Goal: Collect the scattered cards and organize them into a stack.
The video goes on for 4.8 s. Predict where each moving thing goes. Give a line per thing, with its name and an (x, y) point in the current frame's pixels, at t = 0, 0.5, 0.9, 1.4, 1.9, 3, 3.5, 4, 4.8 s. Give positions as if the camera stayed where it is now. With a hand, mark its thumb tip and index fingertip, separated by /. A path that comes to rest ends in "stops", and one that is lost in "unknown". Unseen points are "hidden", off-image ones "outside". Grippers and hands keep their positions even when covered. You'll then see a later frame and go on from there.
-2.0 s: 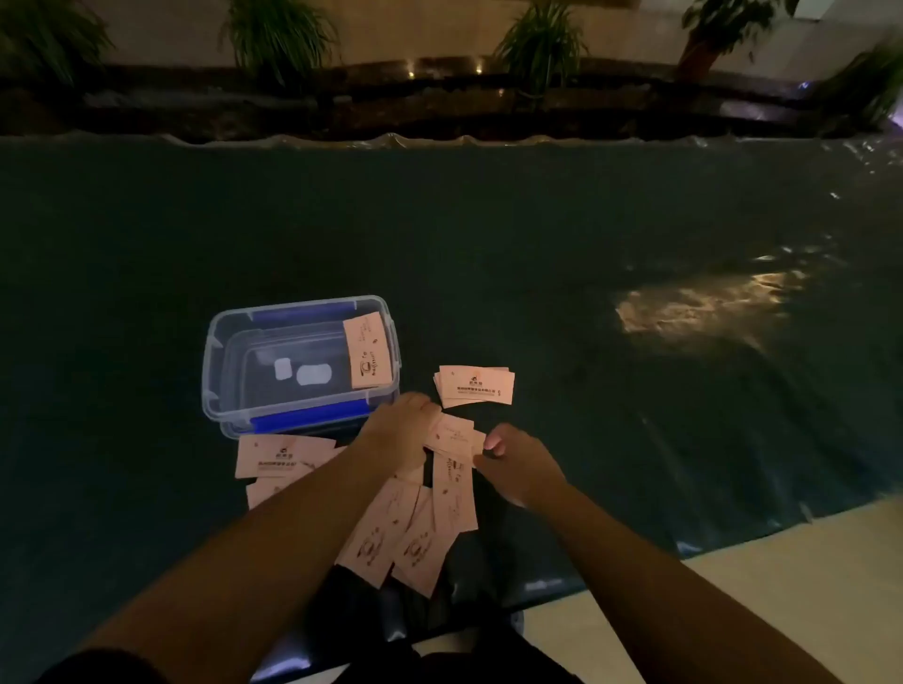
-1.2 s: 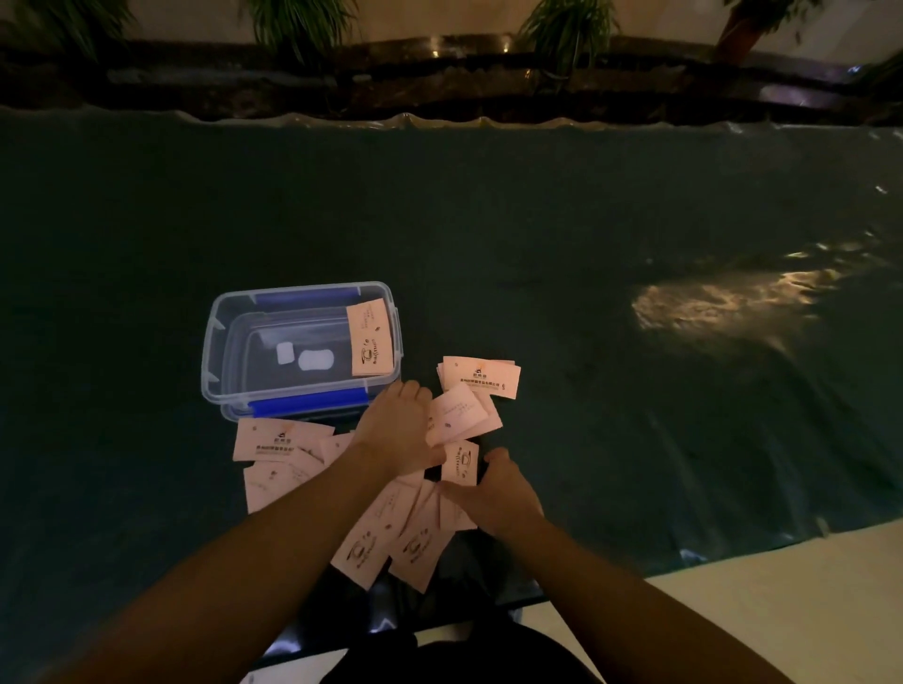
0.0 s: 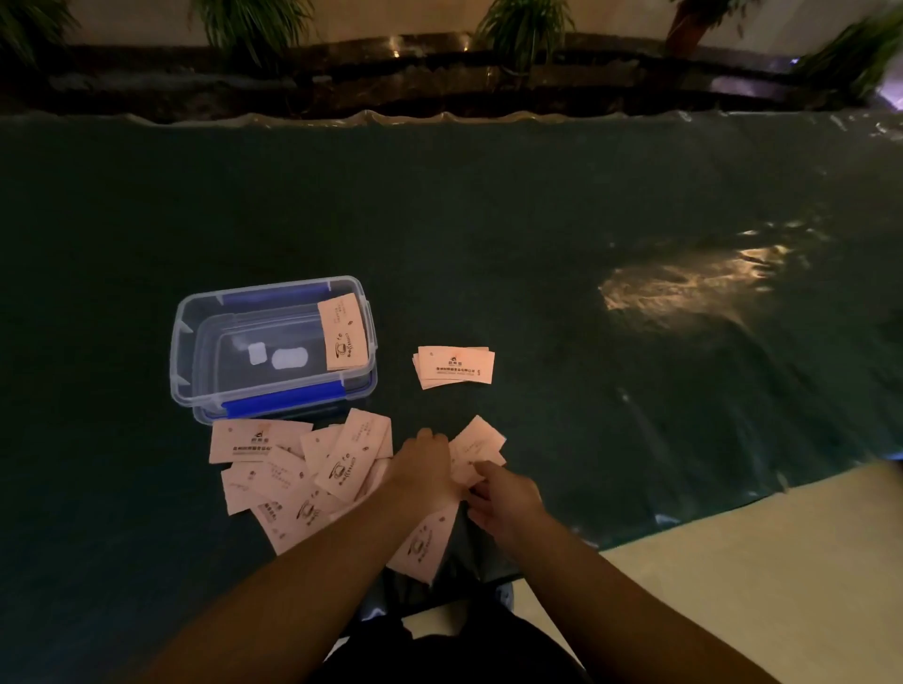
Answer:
bunch of pink cards: (476, 450) (506, 465) (477, 499) (444, 532) (442, 531) (448, 522) (437, 539) (433, 534) (431, 531)
left hand: (466, 492)/(444, 447) (456, 508)/(448, 463) (420, 588)/(419, 488) (400, 585)/(393, 530) (400, 561)/(388, 526) (348, 583)/(336, 542) (375, 538)/(372, 514) (378, 535)/(365, 494) (397, 516)/(407, 515)
right hand: (473, 472)/(473, 479) (504, 479)/(504, 468) (478, 517)/(473, 503) (444, 551)/(444, 532) (454, 543)/(451, 541) (416, 531)/(471, 531) (406, 552)/(431, 544) (416, 544)/(428, 545) (430, 537)/(434, 522)

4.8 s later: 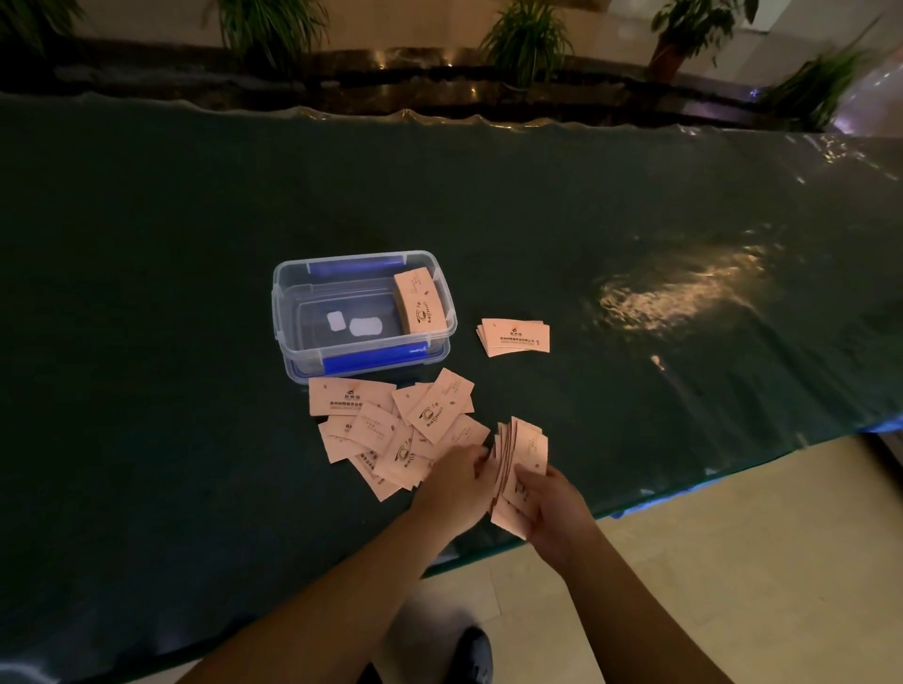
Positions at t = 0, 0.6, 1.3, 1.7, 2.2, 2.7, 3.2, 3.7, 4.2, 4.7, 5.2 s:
bunch of pink cards: (519, 474) (499, 450) (518, 448) (513, 447) (517, 444) (489, 434) (496, 446) (525, 446) (511, 451) (520, 466) (492, 462)
left hand: (493, 458)/(495, 460) (452, 442)/(431, 398) (456, 392)/(464, 358) (469, 430)/(434, 392) (467, 422)/(483, 409) (467, 484)/(451, 399) (449, 454)/(405, 394) (454, 457)/(418, 419) (485, 497)/(464, 449) (458, 480)/(434, 440) (456, 491)/(464, 454)
right hand: (516, 480)/(516, 469) (495, 456)/(490, 446) (513, 453)/(511, 443) (509, 453)/(506, 441) (515, 450)/(514, 426) (507, 436)/(483, 414) (492, 468)/(491, 418) (517, 447)/(516, 431) (505, 455)/(508, 442) (515, 471)/(518, 458) (496, 469)/(494, 455)

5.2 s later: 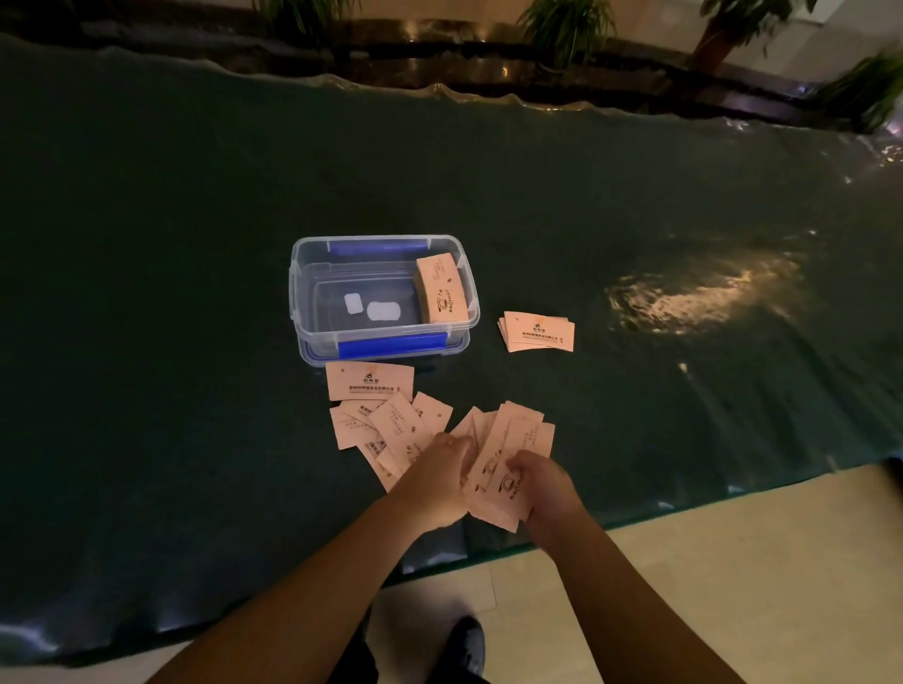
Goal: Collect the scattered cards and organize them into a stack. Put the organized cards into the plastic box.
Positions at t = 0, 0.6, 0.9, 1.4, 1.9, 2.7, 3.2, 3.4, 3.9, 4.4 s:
bunch of pink cards: (506, 464) (517, 465) (502, 457) (488, 455) (495, 450) (470, 439) (427, 437) (415, 440) (406, 451) (387, 423)
left hand: (467, 491)/(478, 453) (420, 457)/(376, 417) (442, 459)/(429, 432) (441, 468)/(457, 450) (385, 424)/(374, 368) (352, 441)/(329, 405) (372, 431)/(356, 417) (392, 424)/(371, 422) (394, 419)/(365, 407) (382, 396)/(388, 388)
right hand: (510, 471)/(508, 456) (518, 465)/(514, 456) (502, 459)/(499, 450) (486, 456)/(492, 441) (494, 446)/(493, 436) (462, 438)/(457, 421) (431, 437)/(429, 424) (417, 434)/(413, 426) (404, 434)/(396, 427) (383, 414)/(382, 377)

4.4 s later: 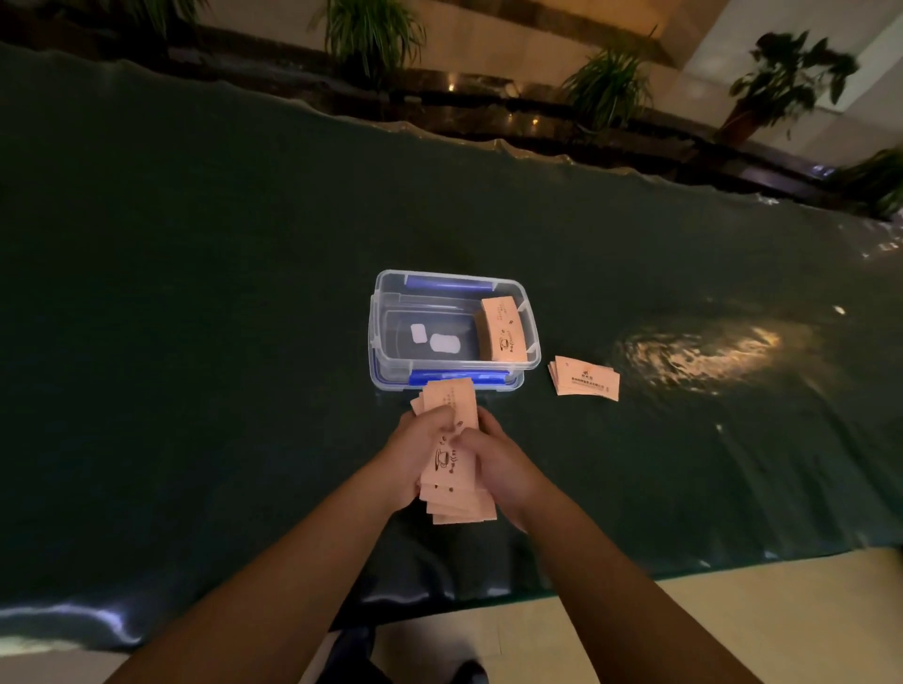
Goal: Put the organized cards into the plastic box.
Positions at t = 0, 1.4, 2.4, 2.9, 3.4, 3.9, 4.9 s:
bunch of pink cards: (453, 451) (600, 368) (612, 386) (645, 362) (641, 373) (621, 387) (616, 388)
left hand: (454, 426)/(452, 418) (595, 346)/(566, 364) (608, 383)/(590, 375) (656, 373)/(633, 320) (667, 409)/(639, 351) (633, 427)/(610, 356) (636, 424)/(610, 357)
right hand: (453, 442)/(451, 407) (612, 358)/(612, 357) (635, 387)/(626, 375) (659, 407)/(639, 359) (630, 414)/(618, 368) (620, 428)/(622, 358) (606, 426)/(611, 367)

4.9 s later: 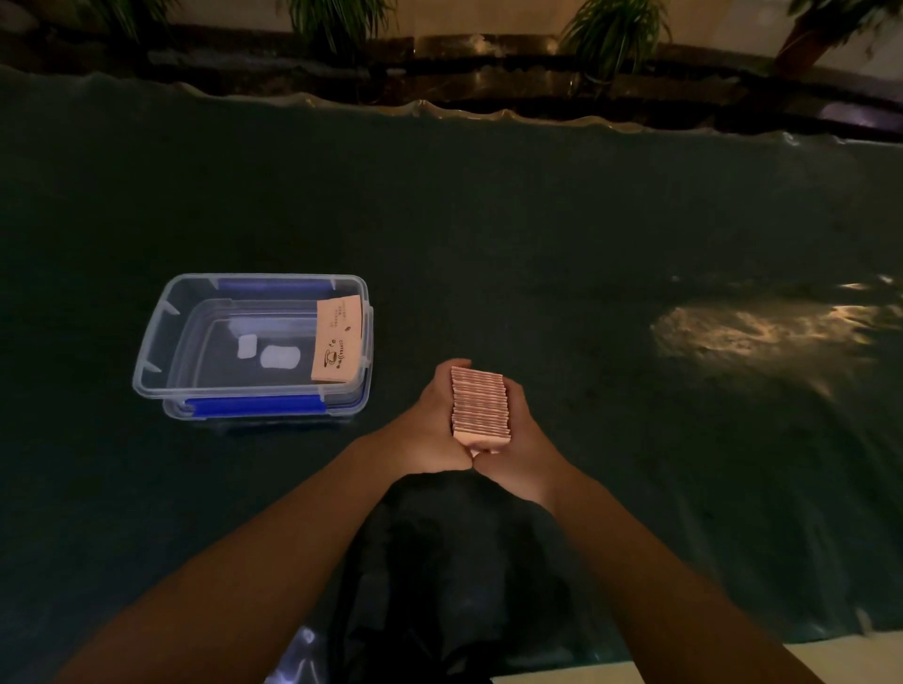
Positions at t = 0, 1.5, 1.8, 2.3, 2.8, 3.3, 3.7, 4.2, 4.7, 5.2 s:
bunch of pink cards: (480, 409) (466, 429) (468, 425) (465, 431) (467, 434) (463, 433) (462, 424) (332, 328) (224, 294) (259, 333)
left hand: (492, 461)/(478, 367) (447, 472)/(430, 384) (450, 464)/(431, 386) (443, 475)/(428, 390) (441, 478)/(433, 400) (436, 480)/(432, 397) (435, 469)/(427, 391) (327, 361)/(317, 303) (213, 295)/(221, 284) (252, 318)/(261, 319)
right hand: (465, 460)/(481, 380) (481, 478)/(510, 384) (484, 470)/(518, 383) (478, 483)/(502, 402) (484, 483)/(499, 404) (482, 481)/(492, 400) (473, 477)/(491, 394) (323, 404)/(362, 349) (231, 310)/(252, 291) (250, 328)/(271, 336)

